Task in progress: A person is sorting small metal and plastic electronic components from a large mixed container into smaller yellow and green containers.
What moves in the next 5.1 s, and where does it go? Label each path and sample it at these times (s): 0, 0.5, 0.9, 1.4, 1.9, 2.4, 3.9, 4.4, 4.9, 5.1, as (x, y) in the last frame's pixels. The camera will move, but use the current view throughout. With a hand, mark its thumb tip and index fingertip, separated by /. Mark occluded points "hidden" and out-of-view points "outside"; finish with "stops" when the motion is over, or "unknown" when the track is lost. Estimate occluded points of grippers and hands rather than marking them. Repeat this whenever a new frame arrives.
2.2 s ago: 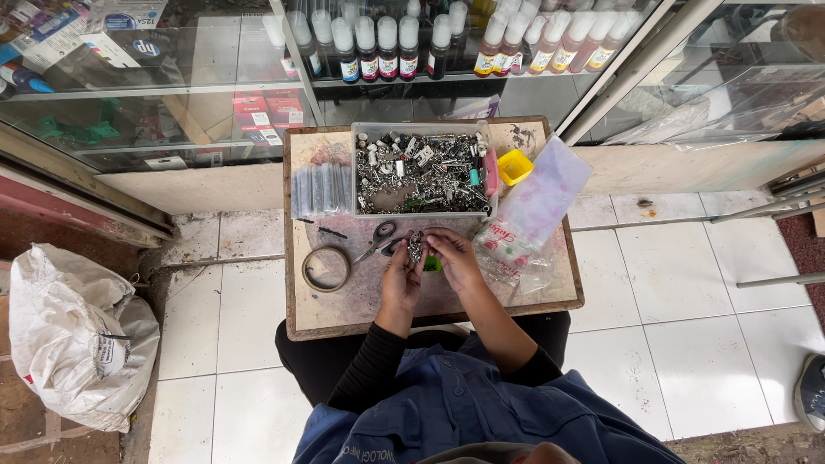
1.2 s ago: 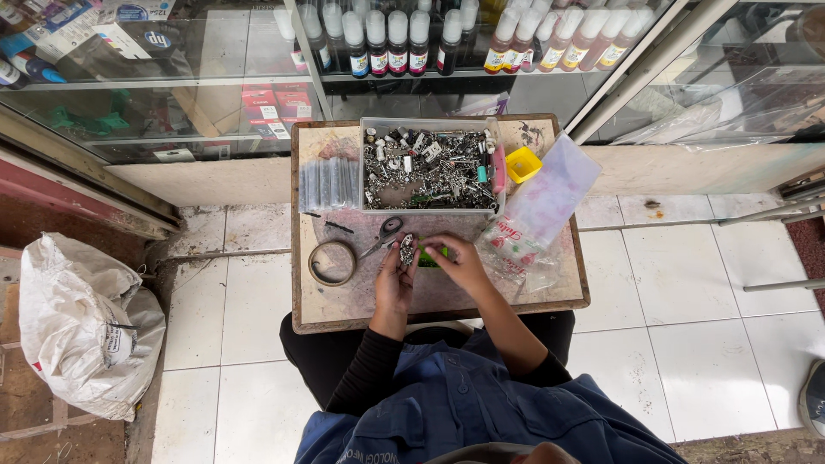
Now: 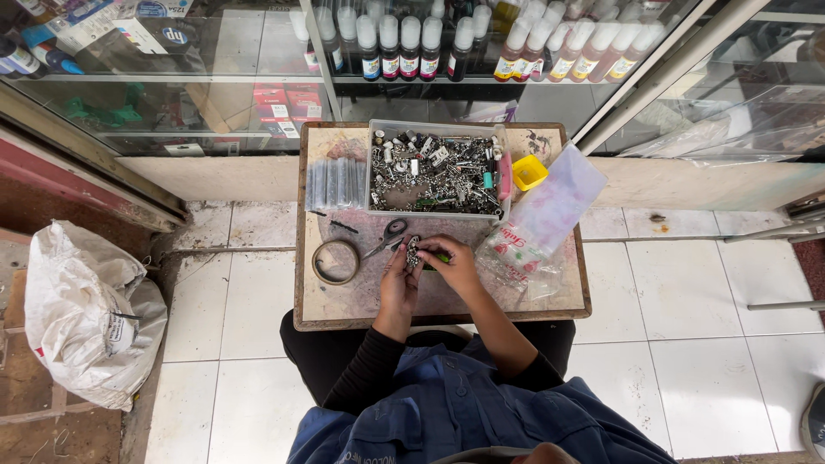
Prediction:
right hand: (418, 250)/(416, 242) (420, 255)/(417, 245) (423, 246)/(421, 238) (448, 254)/(449, 247) (446, 279)/(453, 266) (446, 266)/(453, 264) (428, 256)/(429, 251) (452, 235)/(440, 228) (430, 248)/(423, 236) (416, 259)/(416, 249)

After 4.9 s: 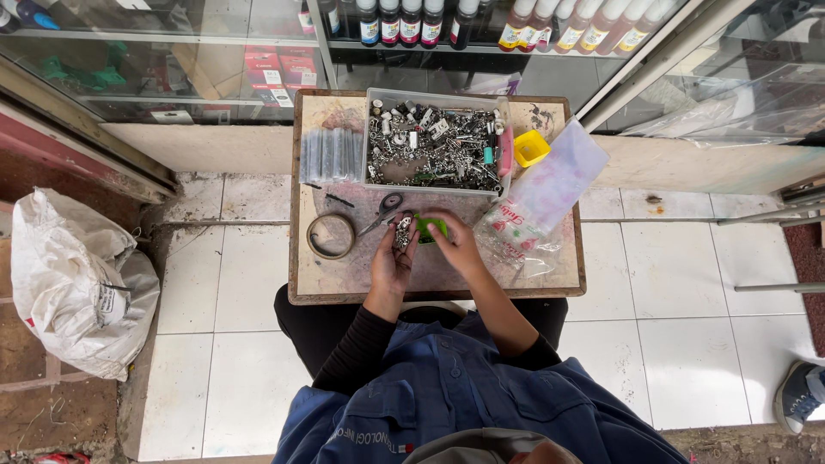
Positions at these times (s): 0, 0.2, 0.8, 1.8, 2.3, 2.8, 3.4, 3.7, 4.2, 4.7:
right hand: (427, 223)/(421, 211) (413, 234)/(413, 224) (419, 229)/(420, 226) (421, 217)/(427, 228) (408, 239)/(404, 235) (408, 239)/(407, 233) (409, 239)/(407, 232) (408, 239)/(407, 233) (407, 233)/(408, 227) (409, 230)/(409, 225)

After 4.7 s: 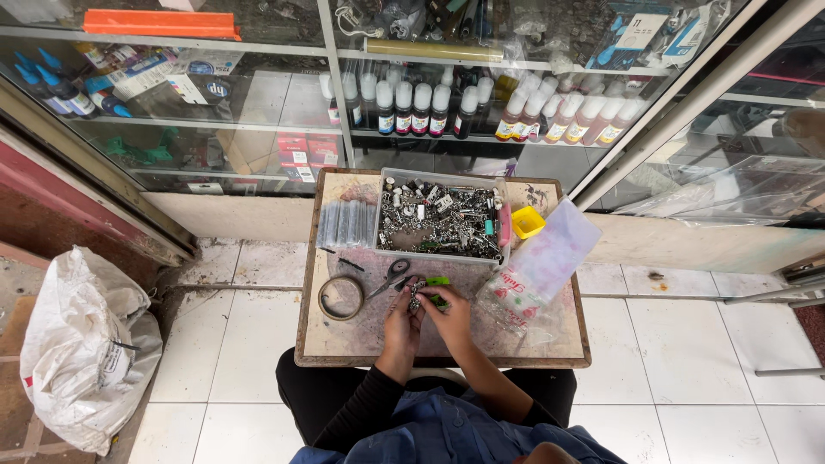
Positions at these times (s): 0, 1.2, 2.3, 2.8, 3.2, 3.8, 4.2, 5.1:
bunch of small metal parts: (415, 298) (418, 299) (411, 295) (408, 297) (412, 308) (412, 309) (422, 319) (410, 309)
left hand: (406, 287)/(413, 280) (410, 287)/(417, 281) (404, 289)/(411, 282) (400, 291)/(406, 283) (410, 291)/(415, 287) (411, 295)/(417, 293) (423, 305)/(429, 304) (408, 294)/(414, 293)
right hand: (418, 292)/(418, 287) (421, 295)/(421, 291) (446, 284)/(446, 277) (448, 278)/(431, 278) (421, 297)/(417, 291) (420, 300)/(423, 299) (431, 308)/(431, 304) (420, 302)/(418, 295)

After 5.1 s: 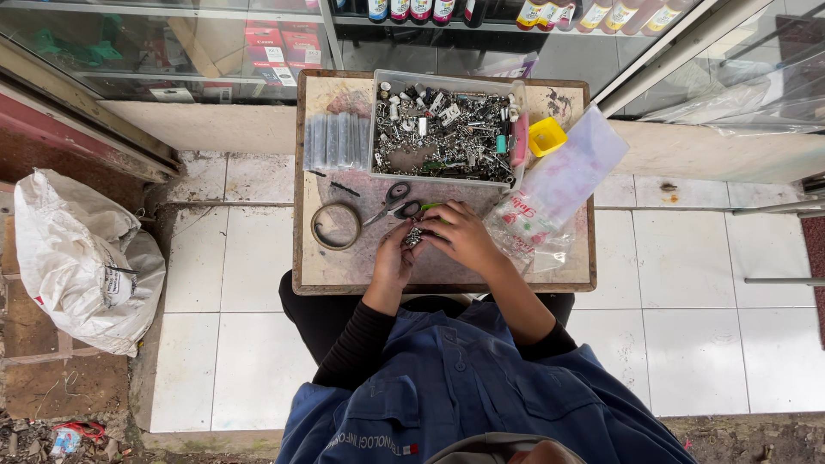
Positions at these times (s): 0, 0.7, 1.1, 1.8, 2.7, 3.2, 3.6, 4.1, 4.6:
bunch of small metal parts: (412, 237) (427, 239) (418, 237) (423, 236) (410, 219) (408, 222) (412, 229) (456, 207) (470, 206)
left hand: (410, 221)/(417, 219) (424, 235)/(432, 227) (418, 231)/(423, 221) (420, 232)/(427, 220) (407, 213)/(412, 201) (405, 222)/(409, 211) (407, 212)/(421, 205) (406, 212)/(419, 209) (419, 225)/(421, 193)
right hand: (423, 233)/(421, 226) (435, 240)/(429, 227) (430, 231)/(426, 226) (432, 224)/(424, 216) (470, 200)/(446, 188) (435, 218)/(431, 208) (429, 227)/(432, 221) (468, 211)/(473, 208) (486, 210)/(493, 206)

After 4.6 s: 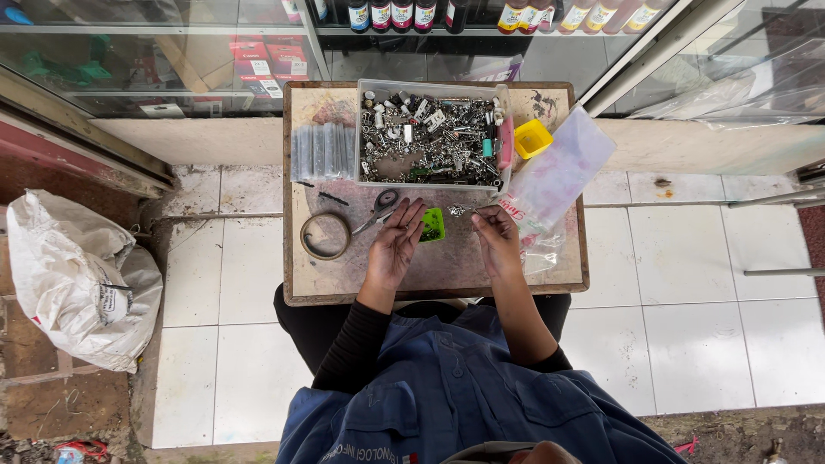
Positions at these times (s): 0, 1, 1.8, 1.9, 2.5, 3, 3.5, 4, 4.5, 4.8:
bunch of small metal parts: (458, 211) (459, 218) (435, 233) (434, 233) (459, 218) (463, 218) (448, 230) (439, 235) (451, 228) (463, 225)
left hand: (407, 233)/(409, 201) (434, 221)/(436, 201) (427, 236)/(424, 231) (421, 237)/(419, 232) (419, 226)/(422, 223) (430, 229)/(427, 219) (449, 246)/(440, 226) (434, 240)/(433, 229) (428, 232)/(422, 222) (423, 223)/(418, 209)
right hand: (473, 215)/(480, 211) (470, 223)/(475, 217) (447, 233)/(453, 226) (448, 233)/(453, 227) (471, 222)/(475, 218) (476, 222)/(481, 219) (464, 233)/(471, 230) (455, 238)/(461, 235) (465, 233)/(474, 233) (475, 231)/(483, 231)

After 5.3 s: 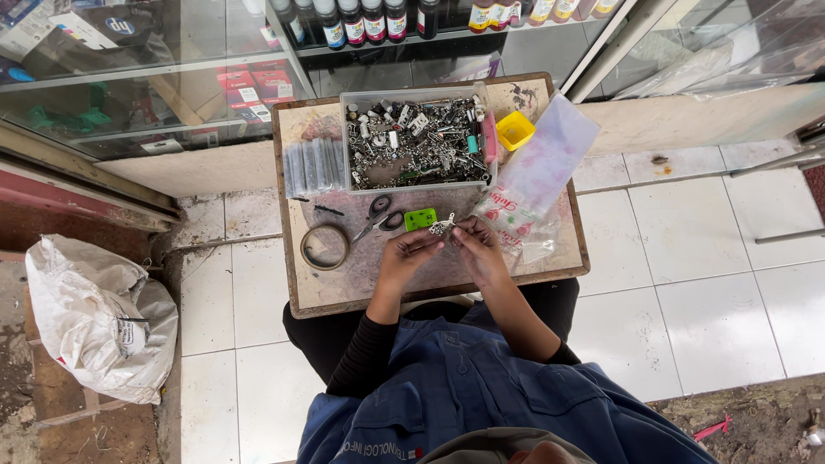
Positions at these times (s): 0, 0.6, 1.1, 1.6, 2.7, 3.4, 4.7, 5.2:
bunch of small metal parts: (441, 227) (431, 227) (454, 210) (443, 222) (417, 230) (393, 222) (412, 223) (471, 162)
left hand: (443, 247)/(435, 230) (426, 233)/(427, 231) (410, 227)/(406, 225) (420, 227)/(417, 215) (412, 228)/(411, 227) (387, 229)/(389, 227) (407, 229)/(404, 227) (377, 234)/(380, 232)
right hand: (452, 230)/(457, 226) (441, 229)/(449, 227) (469, 217)/(477, 219) (455, 224)/(462, 222) (421, 233)/(425, 227) (423, 226)/(432, 226) (414, 228)/(407, 209) (481, 181)/(481, 171)

